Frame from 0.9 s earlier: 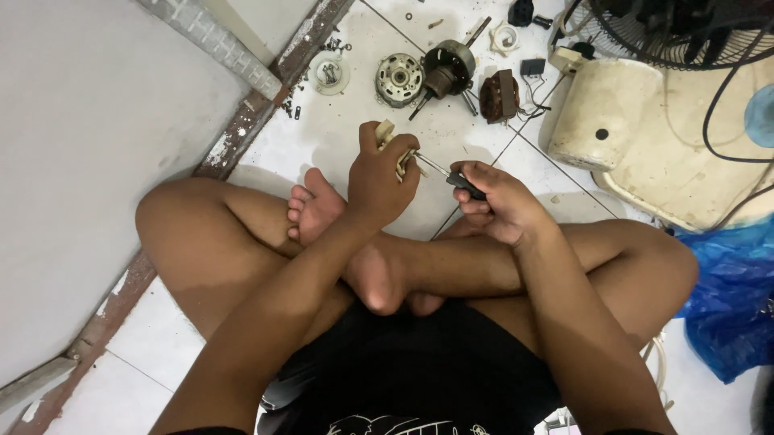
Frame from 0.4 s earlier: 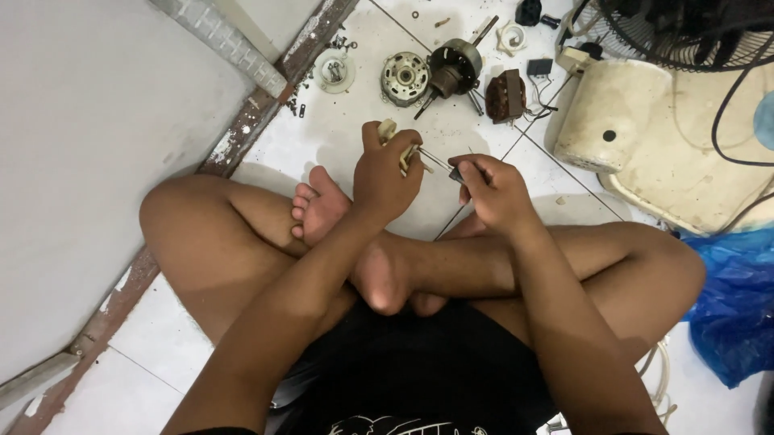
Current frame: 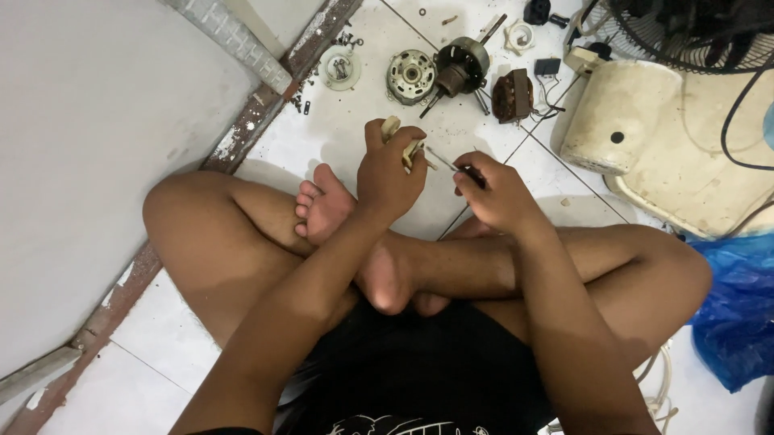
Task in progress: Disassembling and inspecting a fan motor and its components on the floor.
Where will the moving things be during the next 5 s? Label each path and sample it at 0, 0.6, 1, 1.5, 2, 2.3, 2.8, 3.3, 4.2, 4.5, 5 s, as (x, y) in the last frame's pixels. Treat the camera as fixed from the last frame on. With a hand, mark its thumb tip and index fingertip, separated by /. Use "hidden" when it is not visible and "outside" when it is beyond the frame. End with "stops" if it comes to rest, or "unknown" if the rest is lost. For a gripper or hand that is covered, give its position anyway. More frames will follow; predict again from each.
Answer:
cream plastic fan gearbox: (405, 144) (431, 164) (433, 181) (435, 182) (397, 147) (418, 163) (403, 143) (390, 126) (405, 171) (442, 213) (395, 218)
black-handled screwdriver: (461, 170) (470, 163) (461, 173) (464, 174) (440, 175) (431, 204) (398, 77) (355, 45) (574, 240) outside (727, 343)
left hand: (419, 154)/(422, 138) (446, 170)/(440, 148) (439, 176)/(440, 157) (440, 173)/(439, 160) (396, 140)/(393, 120) (423, 172)/(422, 128) (411, 151)/(397, 106) (394, 131)/(387, 99) (412, 180)/(406, 144) (447, 227)/(454, 190) (395, 224)/(411, 182)
right hand: (459, 178)/(454, 170) (451, 164)/(451, 161) (450, 173)/(450, 166) (455, 169)/(448, 162) (436, 184)/(441, 188) (414, 148)/(412, 152) (377, 85)/(389, 76) (355, 50)/(351, 43) (574, 220)/(555, 228) outside outside

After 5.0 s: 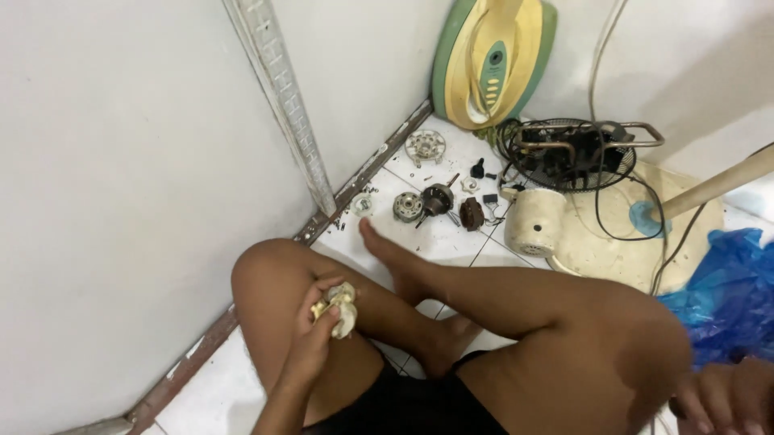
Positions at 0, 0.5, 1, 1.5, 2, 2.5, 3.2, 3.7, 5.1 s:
cream plastic fan gearbox: (337, 308) (338, 319) (299, 276) (330, 273) (320, 261) (412, 209) (502, 260) (504, 268) (516, 298)
black-handled screwdriver: (599, 326) (585, 331) (515, 322) (562, 250) (540, 243) (530, 227) (576, 258) (574, 270) (559, 292)
left hand: (338, 311)/(342, 280) (348, 335)/(351, 285) (308, 283)/(308, 254) (338, 278)/(336, 254) (326, 267)/(324, 244) (427, 215)/(410, 176) (520, 270)/(499, 215) (521, 281)/(505, 223) (527, 329)/(523, 246)
right hand: (679, 295)/(673, 282) (569, 320)/(580, 311) (505, 323)/(512, 316) (553, 249)/(559, 251) (537, 250)/(541, 256) (509, 227)/(500, 223) (551, 247)/(541, 241) (546, 262)/(543, 253) (527, 295)/(534, 287)

